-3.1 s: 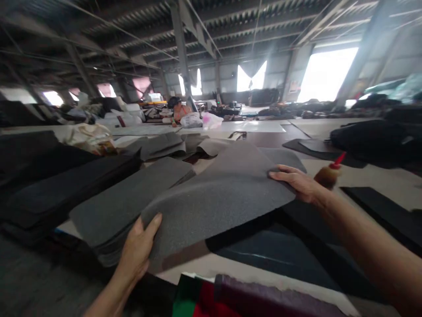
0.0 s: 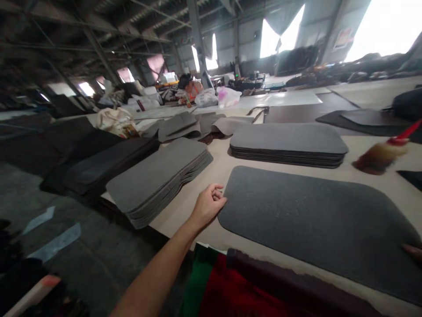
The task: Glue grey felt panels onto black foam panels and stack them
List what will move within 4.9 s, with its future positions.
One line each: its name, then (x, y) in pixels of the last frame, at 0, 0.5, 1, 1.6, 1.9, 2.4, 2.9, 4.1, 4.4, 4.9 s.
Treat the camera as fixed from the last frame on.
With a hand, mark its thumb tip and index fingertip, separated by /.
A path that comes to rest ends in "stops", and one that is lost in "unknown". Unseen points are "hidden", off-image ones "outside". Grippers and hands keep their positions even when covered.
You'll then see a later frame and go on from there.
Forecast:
grey felt panel: (313, 220) (315, 220) (298, 214) (284, 211) (290, 215) (302, 209) (293, 210) (293, 210) (297, 223) (306, 250)
left hand: (226, 199)/(224, 189) (226, 202)/(226, 193) (235, 187)/(236, 183) (254, 198)/(250, 180) (254, 198)/(250, 180) (254, 201)/(253, 189) (258, 203)/(256, 190) (257, 202)/(256, 190) (250, 221)/(253, 201) (228, 253)/(252, 240)

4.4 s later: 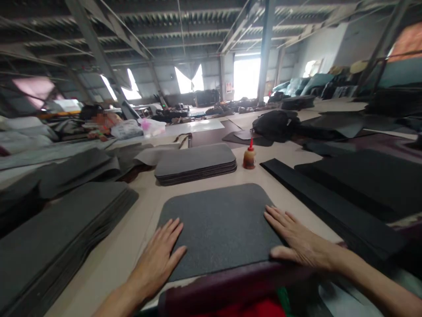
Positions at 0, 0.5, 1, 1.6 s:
grey felt panel: (218, 227) (223, 247) (211, 162) (192, 140)
left hand: (183, 248)/(183, 226) (162, 305)/(178, 270) (130, 196)/(140, 200) (153, 159)/(160, 153)
right hand: (271, 254)/(264, 215) (306, 267)/(280, 248) unknown

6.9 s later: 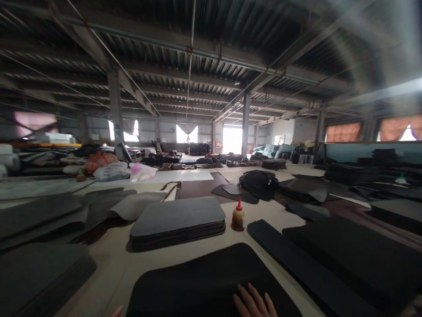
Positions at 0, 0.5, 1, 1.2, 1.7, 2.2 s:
black foam panel: hidden hidden (201, 316) outside (215, 314) (213, 313)

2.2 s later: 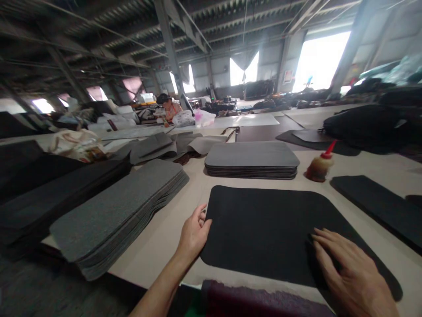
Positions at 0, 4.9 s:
black foam panel: (280, 232) (261, 225)

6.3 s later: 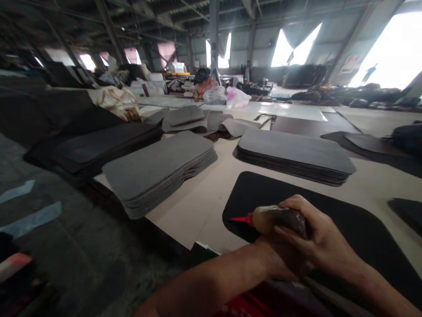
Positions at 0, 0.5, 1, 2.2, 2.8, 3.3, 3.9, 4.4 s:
glue bottle with red nozzle: (274, 221) (269, 223) (266, 214) (266, 210) (271, 168) (294, 173) (273, 165) (352, 181)
right hand: (277, 226)/(280, 214) (272, 228)/(273, 216) (272, 218)/(272, 208) (267, 212)/(268, 202) (269, 170)/(273, 163) (296, 174)/(300, 166) (274, 170)/(274, 159) (349, 182)/(350, 173)

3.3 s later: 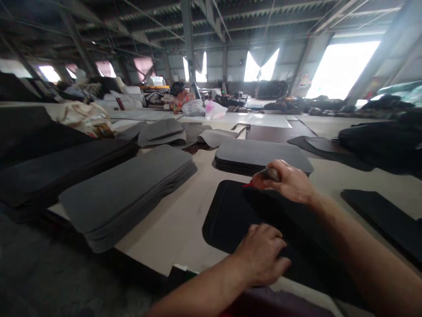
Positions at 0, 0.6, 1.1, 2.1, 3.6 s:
glue bottle with red nozzle: (264, 179) (245, 173) (308, 181) outside (248, 202)
left hand: (292, 265)/(289, 251) (288, 261)/(291, 251) (287, 260)/(290, 250) (285, 257)/(284, 241) (202, 219)/(213, 216)
right hand: (265, 180)/(268, 172) (246, 178)/(246, 168) (307, 183)/(306, 174) outside (253, 207)/(254, 196)

